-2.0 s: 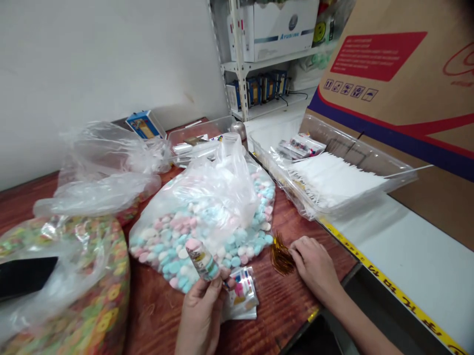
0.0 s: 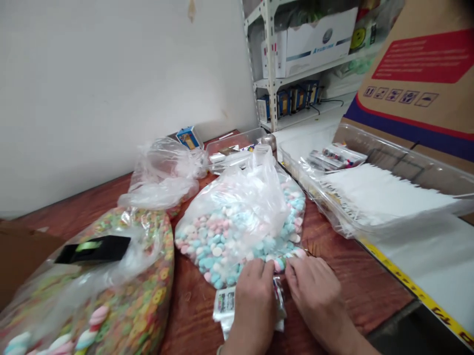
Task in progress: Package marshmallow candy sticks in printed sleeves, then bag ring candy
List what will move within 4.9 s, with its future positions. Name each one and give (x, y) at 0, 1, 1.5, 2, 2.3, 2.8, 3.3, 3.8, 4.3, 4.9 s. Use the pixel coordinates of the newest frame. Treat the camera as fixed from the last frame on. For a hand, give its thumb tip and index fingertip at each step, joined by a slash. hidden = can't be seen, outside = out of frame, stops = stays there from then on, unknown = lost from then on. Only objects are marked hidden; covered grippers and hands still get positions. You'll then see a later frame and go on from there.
marshmallow stick in printed sleeve: (284, 260) (283, 256) (263, 244) (258, 243) (271, 247) (267, 245) (267, 244) (269, 247) (266, 247) (261, 242)
gold twist tie: hidden (295, 263) (278, 269) (258, 261) (259, 267) (256, 264) (256, 267) (255, 265) (254, 264) (258, 261)
left hand: (272, 274)/(277, 273) (267, 271)/(271, 254) (257, 258)/(258, 254) (257, 263)/(257, 260) (254, 265)/(263, 254) (249, 268)/(258, 250) (252, 271)/(260, 248) (255, 272)/(254, 247) (252, 266)/(247, 246) (258, 264)/(259, 262)
right hand: (289, 265)/(289, 274) (294, 275)/(289, 280) (282, 273)/(280, 280) (263, 265)/(260, 271) (261, 263)/(256, 272) (251, 267)/(245, 265) (254, 265)/(249, 267) (250, 268)/(251, 269) (258, 264)/(262, 277) (263, 265)/(258, 268)

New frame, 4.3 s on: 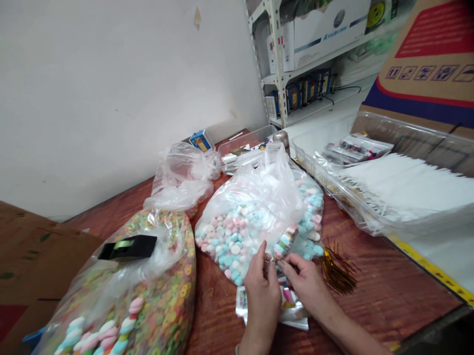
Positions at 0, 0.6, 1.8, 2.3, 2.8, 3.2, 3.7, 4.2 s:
clear printed candy sleeve: hidden hidden hidden hidden (260, 313) (265, 305) (267, 308) (264, 300)
left hand: (271, 263)/(265, 243) (277, 261)/(277, 258) outside unknown
right hand: (277, 260)/(281, 274) (281, 261)/(277, 265) unknown

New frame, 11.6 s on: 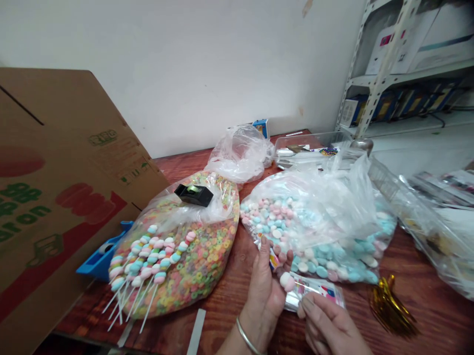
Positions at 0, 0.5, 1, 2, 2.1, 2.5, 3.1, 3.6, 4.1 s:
clear printed candy sleeve: (270, 255) (271, 257) (285, 262) (302, 249) (309, 254) (316, 269) (311, 258) (343, 270) (341, 259)
pastel marshmallow stick: (280, 270) (279, 265) (287, 264) (303, 252) (310, 256) (315, 266) (312, 256) (345, 269) (342, 258)
gold twist tie: hidden hidden hidden hidden hidden hidden hidden (363, 286) (328, 273)
left hand: (268, 239)/(273, 249) (261, 231)/(264, 235) (283, 244)/(288, 250) (316, 270)/(318, 267) (324, 274)/(325, 268) (336, 295)/(339, 292) (311, 269)/(311, 275) (309, 280)/(323, 275) (315, 280)/(326, 265)
right hand: (305, 299)/(300, 319) (308, 292)/(303, 311) (304, 286)/(300, 296) (324, 278)/(312, 277) (331, 284)/(321, 289) (344, 304)/(338, 327) (384, 284)/(380, 291) (368, 292)/(368, 294) (334, 281)/(330, 283)

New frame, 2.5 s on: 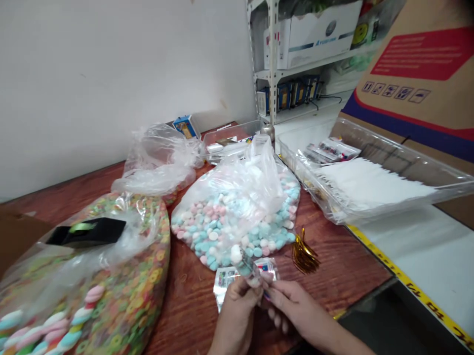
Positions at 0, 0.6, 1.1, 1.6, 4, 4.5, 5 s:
clear printed candy sleeve: (245, 265) (239, 257) (266, 254) (259, 247) hidden hidden hidden
pastel marshmallow stick: (244, 263) (241, 254) (267, 252) (260, 245) hidden hidden hidden
gold twist tie: hidden hidden (273, 266) (252, 266) hidden hidden hidden
left hand: (260, 284)/(265, 277) (239, 270)/(243, 273) (241, 280)/(252, 268) (243, 279)/(248, 260) outside unknown
right hand: (268, 288)/(270, 310) (297, 247)/(296, 254) (277, 270)/(277, 271) (256, 271)/(255, 274) unknown

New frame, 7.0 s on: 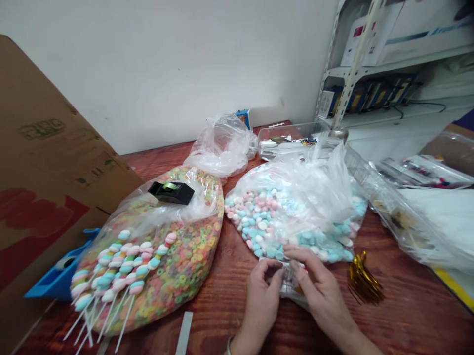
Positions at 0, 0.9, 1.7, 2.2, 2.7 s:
clear printed candy sleeve: (287, 274) (256, 256) (248, 269) (248, 265) (243, 266)
left hand: (284, 271)/(287, 267) (245, 258)/(246, 256) (245, 261)/(249, 270) (237, 257)/(242, 269) (235, 258)/(240, 264)
right hand: (292, 266)/(283, 260) (282, 263)/(275, 255) (271, 258)/(274, 279) (270, 272)/(269, 254) (263, 275)/(259, 264)

